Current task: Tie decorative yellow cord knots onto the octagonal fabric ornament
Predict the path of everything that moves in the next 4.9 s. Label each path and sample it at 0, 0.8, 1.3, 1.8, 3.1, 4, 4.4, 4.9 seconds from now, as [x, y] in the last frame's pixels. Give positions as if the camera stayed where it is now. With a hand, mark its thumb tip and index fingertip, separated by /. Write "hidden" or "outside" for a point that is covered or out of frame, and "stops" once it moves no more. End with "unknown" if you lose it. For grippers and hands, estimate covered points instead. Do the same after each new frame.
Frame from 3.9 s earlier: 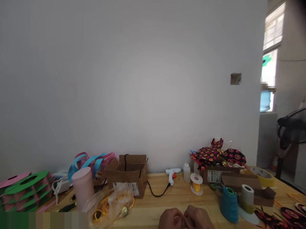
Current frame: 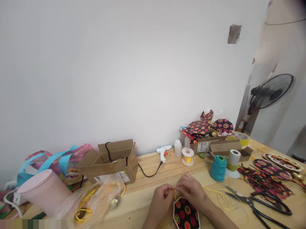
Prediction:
left hand: [173, 190]/[177, 191] [176, 189]/[180, 190] [175, 187]/[176, 192] [174, 188]/[176, 193] [177, 193]/[176, 194] [169, 185]/[169, 186] [145, 181]/[141, 170] [163, 183]/[167, 178]

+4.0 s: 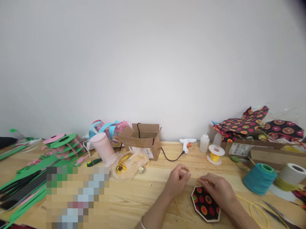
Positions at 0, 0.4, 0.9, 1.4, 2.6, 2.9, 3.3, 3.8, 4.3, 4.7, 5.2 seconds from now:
left hand: [190, 171]/[190, 172] [168, 159]/[165, 150] [185, 167]/[189, 165] [186, 170]/[186, 157] [194, 177]/[197, 178] [194, 178]/[195, 181] [193, 177]/[195, 179] [192, 176]/[193, 177] [193, 176]/[194, 178] [192, 175]/[193, 175] [190, 174]/[192, 174]
right hand: [200, 178]/[199, 182] [202, 177]/[201, 181] [201, 177]/[200, 181] [202, 178]/[200, 182] [199, 177]/[196, 178] [198, 178]/[195, 178] [196, 174]/[194, 175] [196, 172]/[195, 174] [196, 176]/[192, 173] stops

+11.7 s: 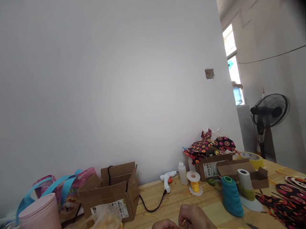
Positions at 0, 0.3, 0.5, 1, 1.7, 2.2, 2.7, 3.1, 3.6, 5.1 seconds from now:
yellow cord: [184, 223] outside outside outside outside outside outside outside outside [181, 228]
right hand: [185, 228]/[180, 227] [184, 226]/outside [182, 226]/outside [182, 224]/outside [180, 224]/[177, 225] [180, 223]/[180, 228] [180, 220]/[183, 228] [180, 221]/[182, 228] [181, 225]/outside [180, 219]/[189, 226]

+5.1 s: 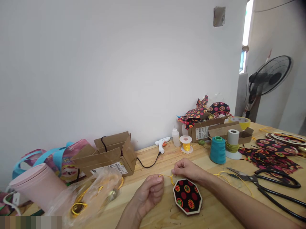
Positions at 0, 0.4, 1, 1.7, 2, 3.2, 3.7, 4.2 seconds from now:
octagonal black patterned fabric ornament: [187, 197] [187, 197] [187, 197] [187, 197] [187, 197] [183, 191] [181, 195] [183, 195]
yellow cord: [172, 177] [171, 178] [171, 178] [170, 181] [171, 181] [174, 168] stops
left hand: [163, 178]/[156, 185] [160, 179]/[157, 180] [160, 183]/[154, 188] [162, 198]/[168, 192] [157, 170]/[159, 170] [174, 169]/[177, 173] [174, 169]/[175, 169] [171, 168]/[177, 174]
right hand: [171, 171]/[179, 174] [171, 172]/[179, 175] [171, 172]/[179, 176] [170, 173]/[178, 177] [170, 174]/[179, 178] [176, 161]/[176, 166] [179, 168]/[176, 169] [172, 168]/[169, 166]

